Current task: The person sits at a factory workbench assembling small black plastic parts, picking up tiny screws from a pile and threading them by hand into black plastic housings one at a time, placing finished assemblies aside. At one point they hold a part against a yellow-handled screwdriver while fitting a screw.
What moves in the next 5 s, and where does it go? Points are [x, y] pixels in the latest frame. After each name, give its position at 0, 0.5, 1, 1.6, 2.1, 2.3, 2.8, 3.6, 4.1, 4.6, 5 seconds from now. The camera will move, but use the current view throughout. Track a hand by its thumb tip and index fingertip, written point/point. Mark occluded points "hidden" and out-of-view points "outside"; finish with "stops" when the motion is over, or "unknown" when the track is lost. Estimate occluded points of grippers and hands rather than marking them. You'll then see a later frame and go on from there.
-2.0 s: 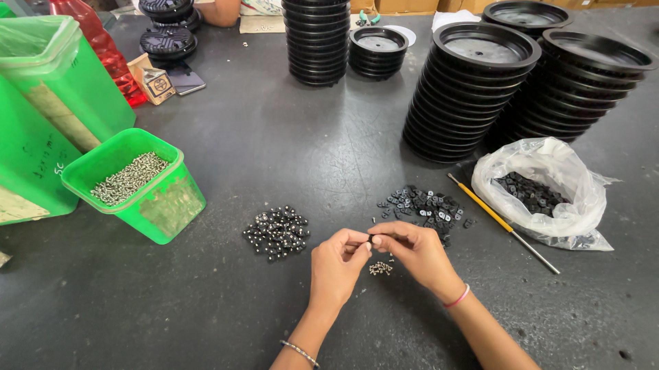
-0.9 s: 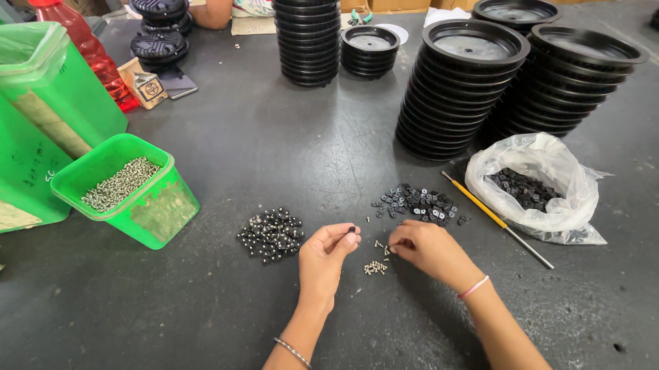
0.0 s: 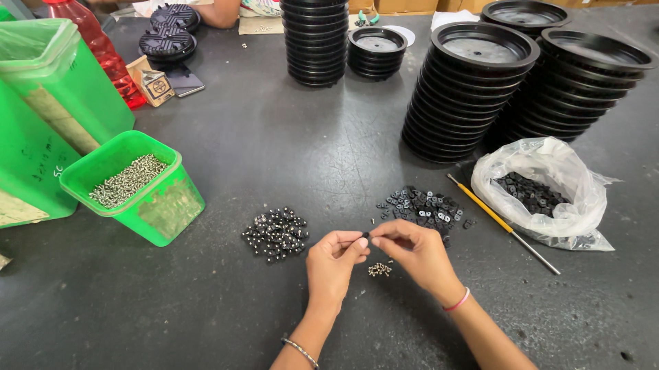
small black plastic part: hidden hidden hidden hidden [391, 228] [367, 243] [354, 235] [366, 240] [369, 242] [369, 236] [359, 231]
left hand: [363, 241]/[362, 236] [367, 243]/[367, 237] [367, 246]/[368, 242] [280, 227]/[281, 224] [344, 233]/[339, 223] [369, 245]/[363, 235] [356, 239]/[353, 236] [364, 245]/[363, 240] [365, 247]/[366, 242] [366, 242]/[366, 236] [358, 240]/[360, 230]
right hand: [379, 242]/[375, 235] [379, 243]/[377, 237] [380, 247]/[375, 240] [426, 212]/[424, 203] [399, 230]/[395, 225] [379, 244]/[375, 239] [396, 254]/[390, 246] [376, 247]/[377, 239] [377, 247]/[374, 238] [388, 238]/[382, 225] [384, 248]/[379, 241]

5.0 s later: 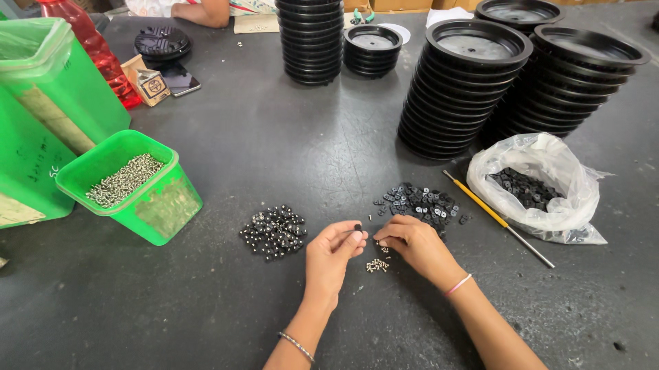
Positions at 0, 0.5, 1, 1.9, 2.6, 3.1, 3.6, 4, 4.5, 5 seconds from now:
small black plastic part: hidden hidden hidden hidden hidden hidden [395, 225] [372, 232] [357, 232] [359, 233]
tiny silver screw: [378, 243] [372, 229] [371, 234] hidden hidden hidden hidden hidden hidden hidden
left hand: [358, 235]/[360, 226] [364, 238]/[362, 232] [367, 241]/[365, 236] [347, 233]/[347, 226] [307, 226]/[300, 217] [360, 240]/[357, 229] stops
right hand: [383, 244]/[378, 237] [384, 233]/[378, 225] [378, 237]/[376, 232] [387, 238]/[380, 211] [411, 225]/[415, 218] [408, 217]/[410, 214] [398, 226]/[398, 220] [384, 237]/[379, 231] [378, 236]/[378, 230] [381, 233]/[375, 226]

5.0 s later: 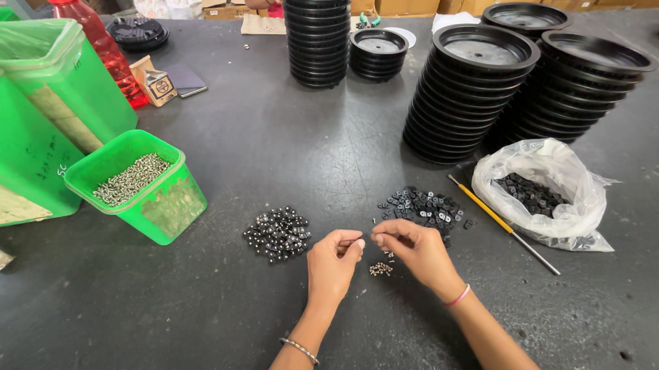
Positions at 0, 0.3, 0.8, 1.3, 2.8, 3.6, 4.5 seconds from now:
left hand: [359, 242]/[359, 235] [364, 243]/[362, 237] [367, 247]/[366, 243] [353, 233]/[351, 232] [370, 245]/[369, 242] [279, 222]/[279, 220] [366, 243]/[361, 237]
right hand: [384, 238]/[378, 230] [375, 242]/[374, 235] [379, 246]/[376, 240] [397, 255]/[389, 245] [381, 243]/[376, 232] [422, 214]/[424, 204] [388, 241]/[382, 232]

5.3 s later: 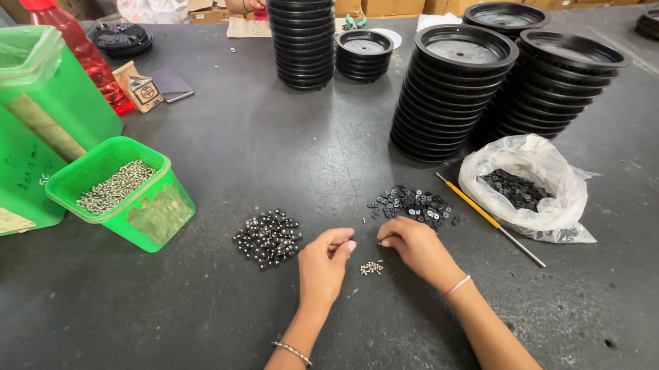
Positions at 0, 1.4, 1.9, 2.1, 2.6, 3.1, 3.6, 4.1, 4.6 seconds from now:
small black plastic part: [352, 237] [368, 238] [351, 228] [354, 229] [362, 234] [362, 236] [363, 237] hidden hidden
tiny silver screw: hidden hidden [378, 244] [377, 233] [365, 235] [364, 237] hidden hidden hidden
left hand: [350, 243]/[349, 231] [367, 244]/[367, 236] [353, 235]/[356, 228] [352, 237]/[356, 228] [361, 241]/[360, 237] [362, 243]/[360, 239] [361, 242]/[359, 237] [267, 226]/[268, 223] [359, 246]/[354, 232]
right hand: [386, 242]/[383, 234] [376, 240]/[372, 235] [383, 246]/[381, 241] [382, 238]/[381, 232] [373, 238]/[369, 232] [371, 238]/[368, 232] [371, 237]/[365, 230] [415, 222]/[417, 215] [383, 238]/[381, 234]

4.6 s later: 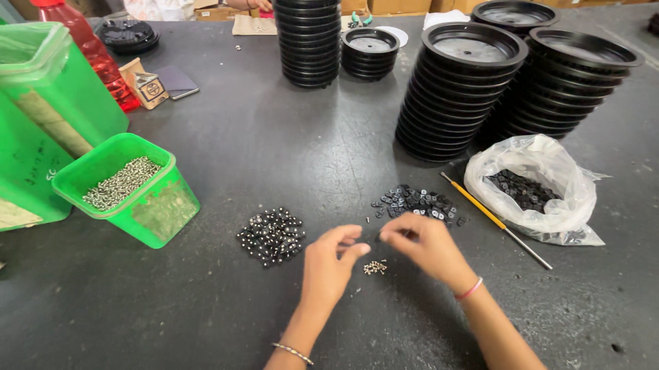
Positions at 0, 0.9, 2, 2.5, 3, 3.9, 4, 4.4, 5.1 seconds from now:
small black plastic part: [379, 237] [347, 233] [350, 234] [354, 235] [361, 236] [372, 237] [371, 236] [346, 228] [367, 237]
left hand: [362, 244]/[357, 231] [345, 237]/[343, 230] [349, 242]/[350, 230] [353, 241]/[354, 233] [358, 241]/[357, 238] [369, 245]/[370, 238] [368, 241]/[368, 233] [350, 231]/[350, 227] [367, 243]/[365, 238]
right hand: [387, 237]/[384, 233] [389, 240]/[383, 234] [411, 242]/[407, 233] [408, 242]/[406, 236] [376, 240]/[376, 233] [381, 236]/[376, 233] [381, 237]/[375, 232] [405, 246]/[398, 239] [378, 241]/[378, 236]

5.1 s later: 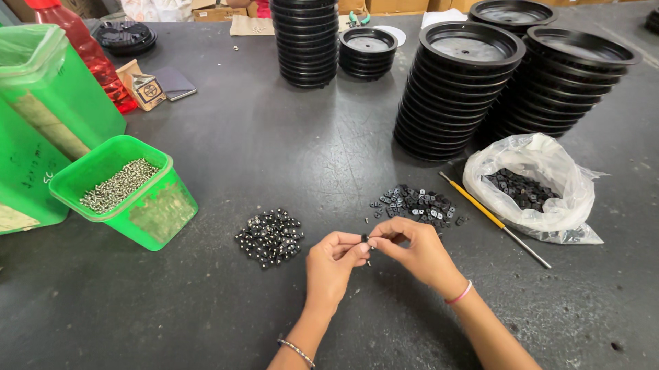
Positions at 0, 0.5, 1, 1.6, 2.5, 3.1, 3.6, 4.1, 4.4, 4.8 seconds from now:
small black plastic part: [364, 238] [368, 242] [315, 222] hidden hidden hidden hidden hidden hidden hidden
small black plastic part: hidden hidden hidden hidden [348, 233] [355, 237] [361, 238] stops
tiny silver screw: hidden hidden hidden hidden hidden [380, 230] [372, 235] [370, 233] [367, 239] [367, 240]
left hand: [365, 245]/[363, 240] [367, 248]/[366, 245] [312, 227]/[310, 221] [318, 236]/[316, 225] [345, 238]/[345, 229] [355, 242]/[355, 234] [359, 242]/[359, 234] stops
right hand: [375, 243]/[375, 238] [378, 241]/[375, 232] [410, 210]/[406, 200] [401, 226]/[403, 220] [414, 241]/[408, 232] [390, 235]/[383, 228] [382, 238]/[375, 234] [381, 236]/[374, 230] [375, 242]/[372, 236] [374, 242]/[371, 233]

